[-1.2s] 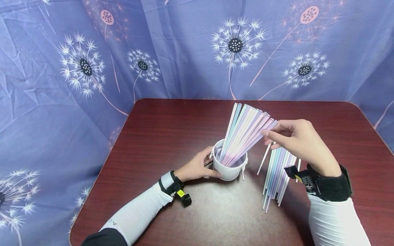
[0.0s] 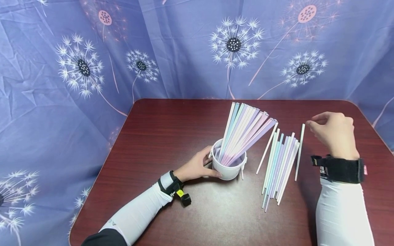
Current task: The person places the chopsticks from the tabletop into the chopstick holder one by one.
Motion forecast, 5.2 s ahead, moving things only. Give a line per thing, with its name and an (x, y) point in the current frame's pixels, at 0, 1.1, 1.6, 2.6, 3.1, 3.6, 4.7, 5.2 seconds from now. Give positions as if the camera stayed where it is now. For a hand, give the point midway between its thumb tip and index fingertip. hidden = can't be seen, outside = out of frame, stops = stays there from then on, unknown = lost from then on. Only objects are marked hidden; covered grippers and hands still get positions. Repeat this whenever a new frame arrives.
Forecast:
green chopstick: (300, 152) (310, 167) (302, 141) (260, 143) (252, 144) stops
white chopstick: (289, 174) (289, 174) (289, 174) (289, 174) hidden hidden (289, 174) (299, 169)
right hand: (311, 121) (313, 149) (312, 118) (278, 131) (265, 137) (267, 138) (301, 155) unknown

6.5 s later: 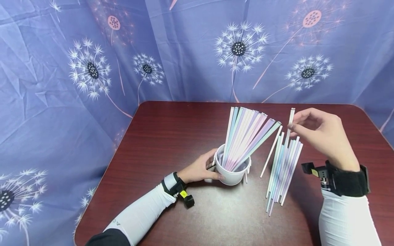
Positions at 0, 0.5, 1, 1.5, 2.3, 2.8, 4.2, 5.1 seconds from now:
white chopstick: (286, 146) (293, 139) (275, 143) (267, 146) (259, 148) stops
white chopstick: (292, 174) (292, 174) (292, 174) (292, 174) (292, 174) (292, 174) (309, 172) (288, 140)
right hand: (294, 124) (322, 119) (303, 128) (288, 133) (281, 141) (300, 140) (306, 143) (306, 119)

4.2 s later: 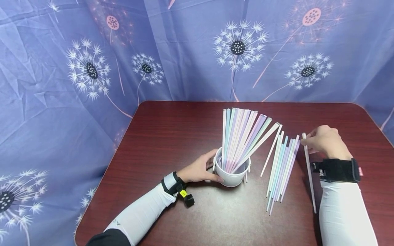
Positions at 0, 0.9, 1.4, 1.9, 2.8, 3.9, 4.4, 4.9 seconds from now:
white chopstick: (309, 171) (287, 139) (289, 140) (269, 147) (254, 147) stops
purple chopstick: hidden hidden hidden hidden hidden (290, 170) (299, 171) (296, 173)
right hand: (306, 142) (305, 118) (328, 117) (297, 130) (279, 134) (299, 151) (302, 148) (299, 147)

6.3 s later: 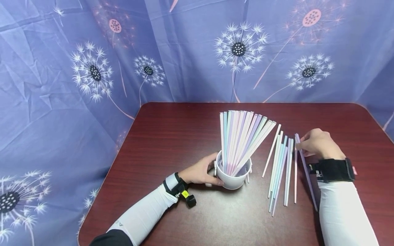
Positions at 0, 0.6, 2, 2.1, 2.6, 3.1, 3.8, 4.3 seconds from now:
purple chopstick: (306, 170) (294, 152) (257, 147) (256, 147) (262, 151) stops
pink chopstick: (295, 171) (295, 171) (295, 171) (295, 171) (295, 171) (295, 171) (302, 173) (308, 163)
right hand: (300, 147) (307, 128) (270, 141) (270, 142) (281, 142) (302, 145) (299, 153) (306, 139)

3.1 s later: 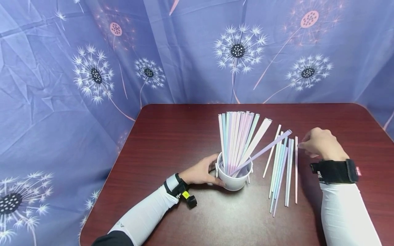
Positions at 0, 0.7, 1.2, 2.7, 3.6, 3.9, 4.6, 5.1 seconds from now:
purple chopstick: (262, 152) (262, 152) (262, 152) (262, 152) (257, 145) (253, 144) stops
pink chopstick: (296, 170) (301, 173) (307, 163) (261, 148) (256, 150) stops
right hand: (301, 145) (299, 153) (305, 139) (275, 141) (268, 142) (265, 140) (271, 124) (269, 126)

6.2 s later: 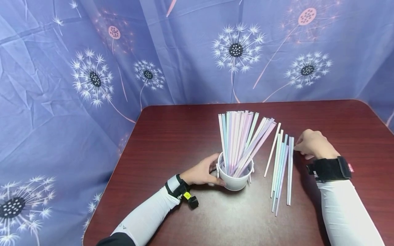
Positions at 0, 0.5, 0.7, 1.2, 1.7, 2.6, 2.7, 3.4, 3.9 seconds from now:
green chopstick: (291, 171) (303, 171) (308, 171) (307, 160) (292, 146) (260, 147) (253, 150) (253, 145) (253, 145)

